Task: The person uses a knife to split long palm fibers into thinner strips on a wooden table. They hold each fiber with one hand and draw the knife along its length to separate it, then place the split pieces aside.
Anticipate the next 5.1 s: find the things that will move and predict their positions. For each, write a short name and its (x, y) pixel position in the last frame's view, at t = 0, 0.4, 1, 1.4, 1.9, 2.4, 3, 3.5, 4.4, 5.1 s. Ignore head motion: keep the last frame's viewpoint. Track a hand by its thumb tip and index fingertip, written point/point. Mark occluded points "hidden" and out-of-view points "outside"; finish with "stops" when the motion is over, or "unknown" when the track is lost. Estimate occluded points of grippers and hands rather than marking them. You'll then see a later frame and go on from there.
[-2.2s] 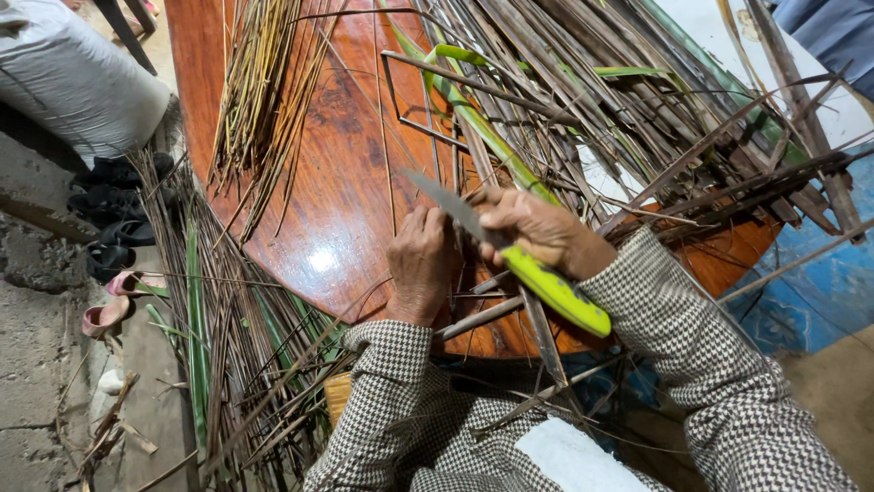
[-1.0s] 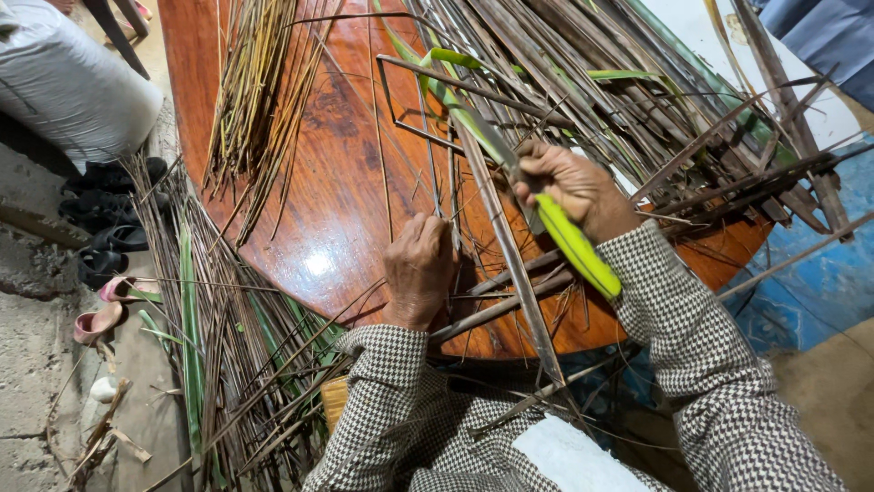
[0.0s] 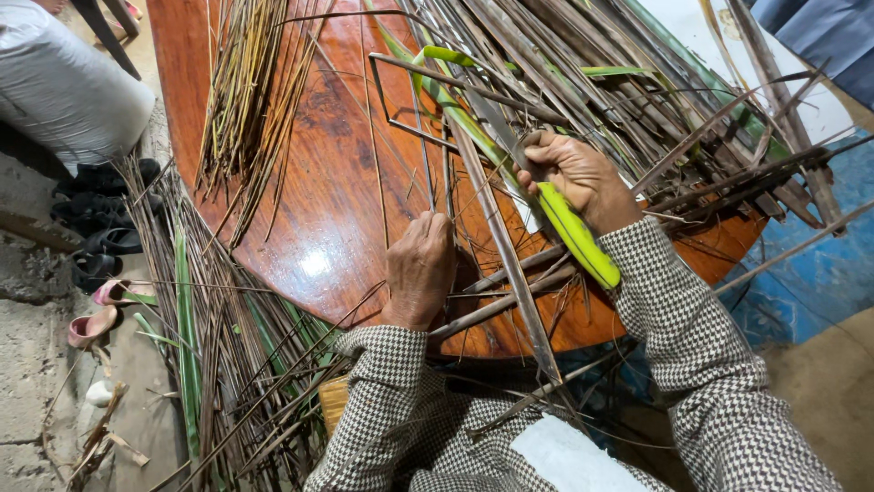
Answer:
knife with lime-green handle: (544, 190) (541, 186) (551, 184) (502, 251) (515, 229) (498, 253) (525, 223) (497, 257) (527, 220) (531, 207)
thin palm fiber strip: (478, 195) (474, 198) (474, 206) (446, 224) (456, 202) (458, 204) (471, 200) (475, 199) (471, 203) (470, 207)
left hand: (445, 235)/(447, 237) (439, 232)/(441, 239) (426, 237)/(424, 233) (434, 239)/(432, 230) (436, 240)/(429, 231) (443, 233)/(439, 232) (439, 225)/(442, 238) (448, 224)/(442, 240) (441, 228)/(442, 236) (445, 231)/(446, 241)
right hand: (525, 155)/(523, 146) (540, 147)/(538, 129) (546, 147)/(544, 131) (473, 221)/(457, 203) (493, 193)/(482, 173) (470, 224)/(457, 209) (501, 189)/(490, 184) (468, 225)/(458, 215) (508, 180)/(505, 177) (517, 165)/(516, 167)

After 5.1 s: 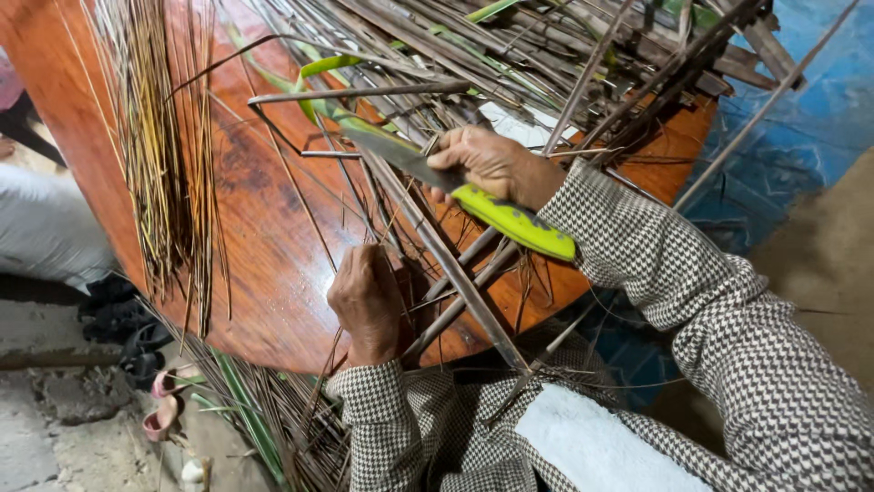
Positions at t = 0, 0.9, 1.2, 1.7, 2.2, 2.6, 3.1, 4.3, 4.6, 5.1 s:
knife with lime-green handle: (459, 190) (458, 186) (462, 184) (466, 187) (476, 156) (451, 233) (466, 183) (461, 198) (459, 199) (455, 217)
thin palm fiber strip: (395, 216) (401, 208) (406, 204) (411, 188) (414, 198) (393, 229) (411, 205) (401, 208) (392, 198) (367, 227)
left hand: (377, 251)/(382, 260) (380, 256)/(381, 266) (386, 255)/(388, 264) (381, 257)/(384, 265) (387, 258)/(385, 270) (383, 257)/(384, 266) (396, 265)/(396, 266) (382, 258)/(377, 262) (380, 248)/(379, 258) (356, 252)/(344, 246)
right hand: (427, 154)/(427, 155) (433, 152)/(429, 144) (439, 151)/(429, 140) (441, 153)/(427, 138) (454, 117)/(445, 102) (413, 210)/(399, 197) (432, 148)/(426, 144) (432, 166)/(424, 160) (427, 156)/(418, 150) (419, 192)/(391, 181)

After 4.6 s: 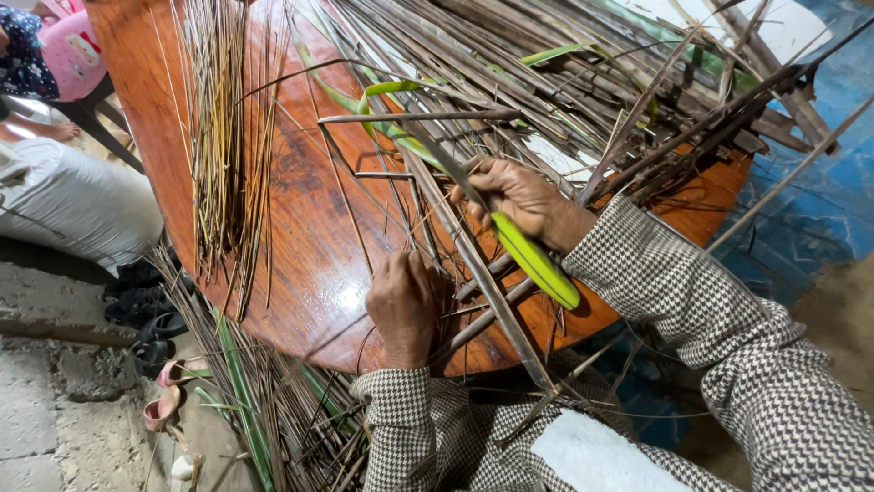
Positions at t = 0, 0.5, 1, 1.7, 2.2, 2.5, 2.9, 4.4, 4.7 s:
knife with lime-green handle: (497, 219) (492, 235) (487, 230) (487, 233) (476, 264) (476, 263) (485, 245) (485, 251) (495, 230)
thin palm fiber strip: (434, 212) (409, 235) (394, 262) (417, 258) (422, 248) (427, 247) (432, 251) (430, 261) (433, 266)
left hand: (417, 256)/(414, 267) (397, 256)/(385, 251) (363, 260)/(363, 254) (366, 274)/(364, 267) (412, 282)/(413, 274) (422, 280)/(422, 280) (426, 303)/(424, 291) (422, 306)/(425, 313) (418, 328)/(420, 331)
right hand: (472, 177)/(464, 171) (461, 208)/(437, 196) (466, 206)/(459, 198) (464, 203)/(455, 198) (445, 245)/(426, 230) (446, 245)/(429, 236) (449, 225)/(435, 215) (450, 234)/(437, 225) (464, 207)/(453, 200)

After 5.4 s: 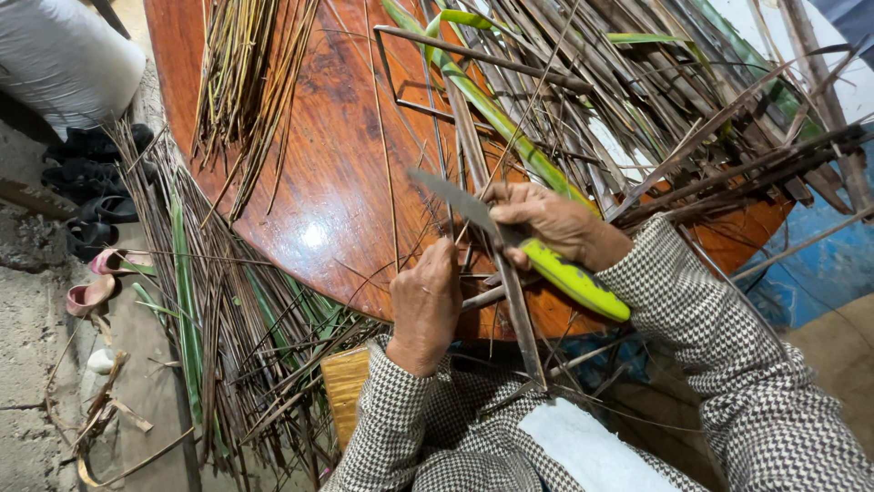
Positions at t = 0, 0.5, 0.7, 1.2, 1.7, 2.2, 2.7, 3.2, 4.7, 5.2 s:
knife with lime-green handle: (523, 245) (550, 207) (544, 215) (544, 214) (549, 200) (536, 206) (534, 211) (540, 207) (524, 239) (554, 196)
left hand: (449, 268)/(456, 265) (445, 287)/(446, 288) (441, 281)/(443, 283) (430, 292)/(432, 298) (405, 332)/(405, 339) (420, 374)/(429, 351) (478, 221)/(491, 228) (470, 236)/(476, 247) (478, 215)/(490, 187) (465, 242)/(468, 255)
right hand: (491, 214)/(477, 207) (525, 170)/(516, 162) (516, 174)/(505, 164) (519, 177)/(507, 168) (526, 161)/(514, 157) (512, 172)/(508, 162) (505, 177)/(497, 167) (514, 173)/(505, 163) (491, 212)/(475, 196) (531, 155)/(520, 144)

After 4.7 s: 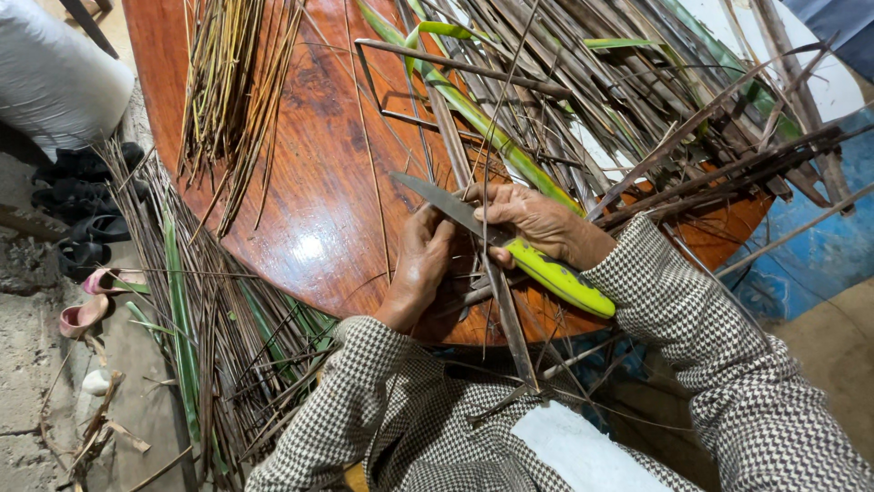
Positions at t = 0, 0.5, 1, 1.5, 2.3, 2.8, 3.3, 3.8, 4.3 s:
knife with lime-green handle: (508, 243) (537, 200) (512, 238) (536, 202) (518, 199) (499, 223) (506, 218) (510, 221) (524, 203)
thin palm fiber strip: (460, 223) (466, 220) (459, 222) (466, 226) (454, 240) (456, 206) (463, 194) (461, 202) (459, 224)
left hand: (462, 221)/(473, 193) (450, 248)/(453, 261) (453, 237)/(461, 248) (437, 285)/(441, 304) (392, 367)/(392, 362) (452, 222)/(454, 212) (464, 187)/(465, 200) (461, 201)/(462, 214) (449, 241)/(449, 251)
right hand: (475, 218)/(458, 203) (512, 160)/(500, 150) (479, 205)/(465, 198) (512, 163)/(500, 153) (499, 158)/(488, 148) (473, 184)/(459, 173) (479, 181)/(466, 168) (482, 190)/(473, 177) (502, 168)/(491, 158)

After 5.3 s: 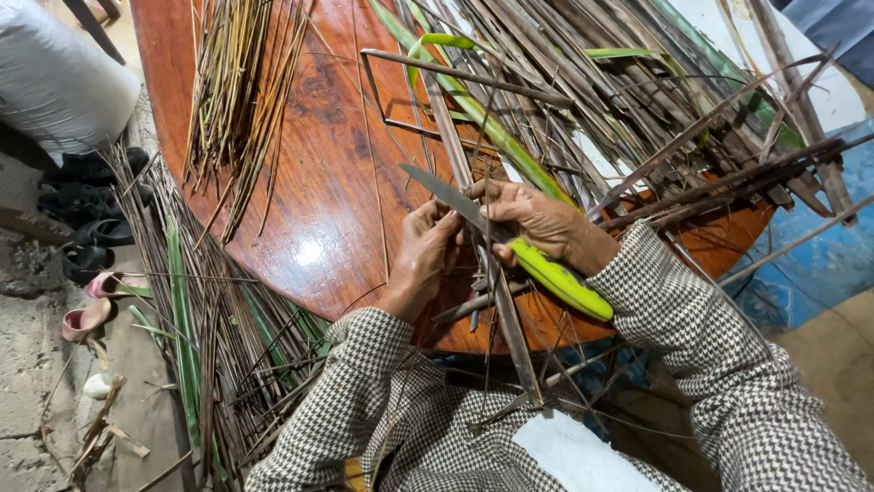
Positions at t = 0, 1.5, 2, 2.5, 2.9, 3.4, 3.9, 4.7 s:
knife with lime-green handle: (512, 243) (534, 203) (515, 242) (523, 223) (538, 204) (533, 197) (538, 209) (517, 235)
thin palm fiber strip: (462, 213) (457, 251) (462, 217) (460, 232) (460, 238) (443, 265) (384, 283) (443, 257)
left hand: (462, 209)/(461, 216) (437, 295)/(439, 305) (459, 226)/(461, 229) (452, 243)/(455, 249) (435, 280)/(439, 291) (406, 329)/(402, 344) (387, 280)/(388, 299) (449, 222)/(452, 229)
right hand: (480, 214)/(468, 198) (510, 166)/(504, 157) (483, 211)/(467, 195) (492, 191)/(480, 181) (510, 168)/(504, 160) (513, 163)/(504, 157) (512, 162)/(495, 156) (488, 203)/(468, 185)

